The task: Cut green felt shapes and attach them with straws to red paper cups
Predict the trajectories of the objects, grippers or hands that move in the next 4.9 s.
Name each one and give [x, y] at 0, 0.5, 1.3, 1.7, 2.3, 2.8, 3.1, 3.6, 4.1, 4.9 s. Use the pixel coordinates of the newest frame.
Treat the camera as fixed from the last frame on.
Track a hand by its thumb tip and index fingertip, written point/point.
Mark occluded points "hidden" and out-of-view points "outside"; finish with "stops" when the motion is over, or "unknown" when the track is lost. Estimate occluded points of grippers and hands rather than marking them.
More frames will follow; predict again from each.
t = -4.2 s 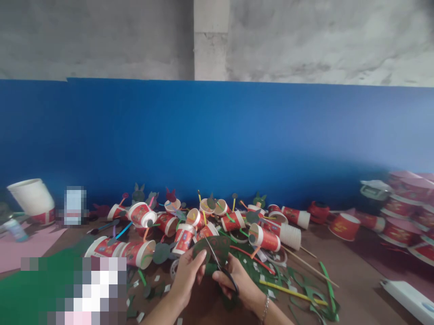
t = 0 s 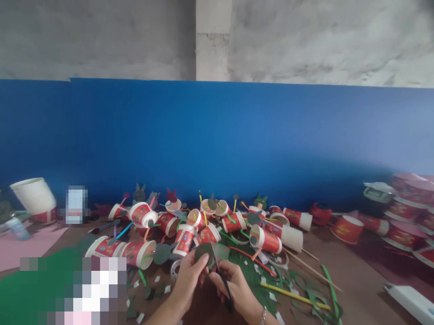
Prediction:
black-handled scissors: [219, 272] [219, 272] [219, 272] [218, 271] [218, 272] [217, 271] [218, 272] [218, 272] [219, 272] [236, 252]
dark green felt piece: [211, 254] [211, 254] [211, 254] [210, 253] [211, 254] [211, 254] [211, 255] [211, 255] [213, 255] [221, 258]
left hand: [209, 253]/[206, 262] [210, 254]/[207, 266] [208, 251]/[208, 259] [209, 251]/[208, 259] [208, 251]/[208, 258] [208, 251]/[207, 261] [207, 251]/[205, 262] [208, 252]/[205, 261] [209, 254]/[205, 259] [215, 265]/[208, 285]
right hand: [210, 274]/[213, 280] [211, 274]/[211, 277] [210, 275]/[211, 278] [210, 275]/[212, 281] [209, 276]/[212, 281] [209, 277]/[211, 282] [208, 278]/[212, 283] [209, 278]/[213, 284] [209, 278]/[215, 285] [230, 251]/[231, 248]

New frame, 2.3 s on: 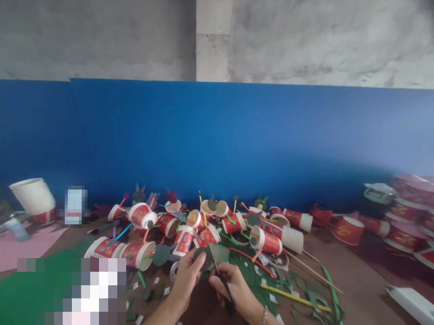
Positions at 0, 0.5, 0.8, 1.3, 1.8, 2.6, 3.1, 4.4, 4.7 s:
black-handled scissors: [218, 274] [217, 273] [218, 273] [218, 274] [218, 273] [236, 254] [231, 257] [215, 281] [217, 274]
dark green felt piece: [211, 255] [210, 255] [211, 256] [211, 256] [213, 257] [221, 259] [218, 260] [194, 236] [206, 243]
left hand: [207, 252]/[208, 259] [207, 252]/[207, 263] [207, 252]/[205, 263] [207, 253]/[205, 262] [208, 256]/[205, 260] [215, 267]/[208, 287] [213, 268]/[210, 263] [190, 245]/[186, 261] [202, 251]/[193, 266]
right hand: [209, 278]/[212, 283] [209, 279]/[210, 283] [208, 280]/[212, 285] [208, 280]/[213, 286] [209, 280]/[215, 287] [230, 253]/[231, 249] [224, 258]/[226, 251] [207, 290]/[207, 292] [206, 283]/[206, 283]

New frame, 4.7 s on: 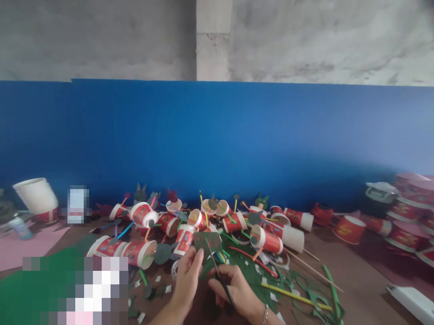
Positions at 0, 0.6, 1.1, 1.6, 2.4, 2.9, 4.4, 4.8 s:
black-handled scissors: [218, 273] [220, 272] [220, 269] [228, 259] [217, 273] [217, 273] [222, 271] [212, 269]
dark green felt piece: [207, 242] [209, 247] [213, 252] [211, 251] [202, 249] [205, 249] [199, 244] [205, 247]
left hand: [203, 250]/[194, 265] [207, 252]/[202, 264] [212, 256]/[208, 267] [213, 256]/[210, 261] [204, 248]/[202, 256] [206, 250]/[203, 257] [198, 245]/[195, 249] [204, 250]/[199, 259]
right hand: [207, 281]/[206, 281] [208, 276]/[212, 286] [208, 277]/[214, 282] [219, 256]/[219, 263] [208, 282]/[209, 283] [207, 279]/[210, 283] [215, 281]/[214, 279] [199, 275]/[203, 275]

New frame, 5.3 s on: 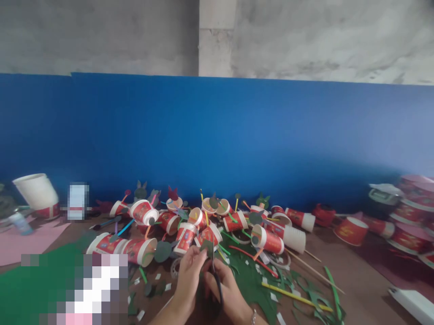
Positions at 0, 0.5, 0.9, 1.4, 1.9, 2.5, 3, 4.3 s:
left hand: [207, 250]/[201, 262] [207, 252]/[202, 262] [207, 253]/[202, 262] [208, 253]/[204, 262] [209, 252]/[207, 261] [209, 252]/[206, 261] [207, 252]/[206, 261] [209, 254]/[212, 253]

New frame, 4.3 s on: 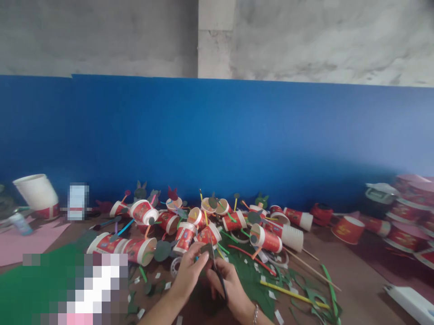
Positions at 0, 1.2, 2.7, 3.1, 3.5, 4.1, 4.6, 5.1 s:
left hand: [209, 252]/[211, 252] [208, 250]/[203, 261] [208, 252]/[206, 262] [209, 252]/[205, 260] [207, 251]/[203, 260] [206, 248]/[203, 260] [206, 249]/[204, 260] [209, 254]/[212, 251]

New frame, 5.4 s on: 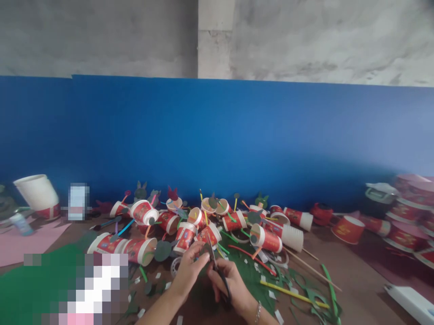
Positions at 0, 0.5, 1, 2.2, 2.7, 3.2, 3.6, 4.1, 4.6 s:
left hand: [209, 254]/[211, 250] [208, 252]/[211, 251] [206, 250]/[209, 254] [205, 247]/[206, 256] [204, 248]/[206, 249] [203, 247]/[206, 247] [203, 246]/[204, 254] [208, 252]/[211, 255] [205, 250]/[209, 252]

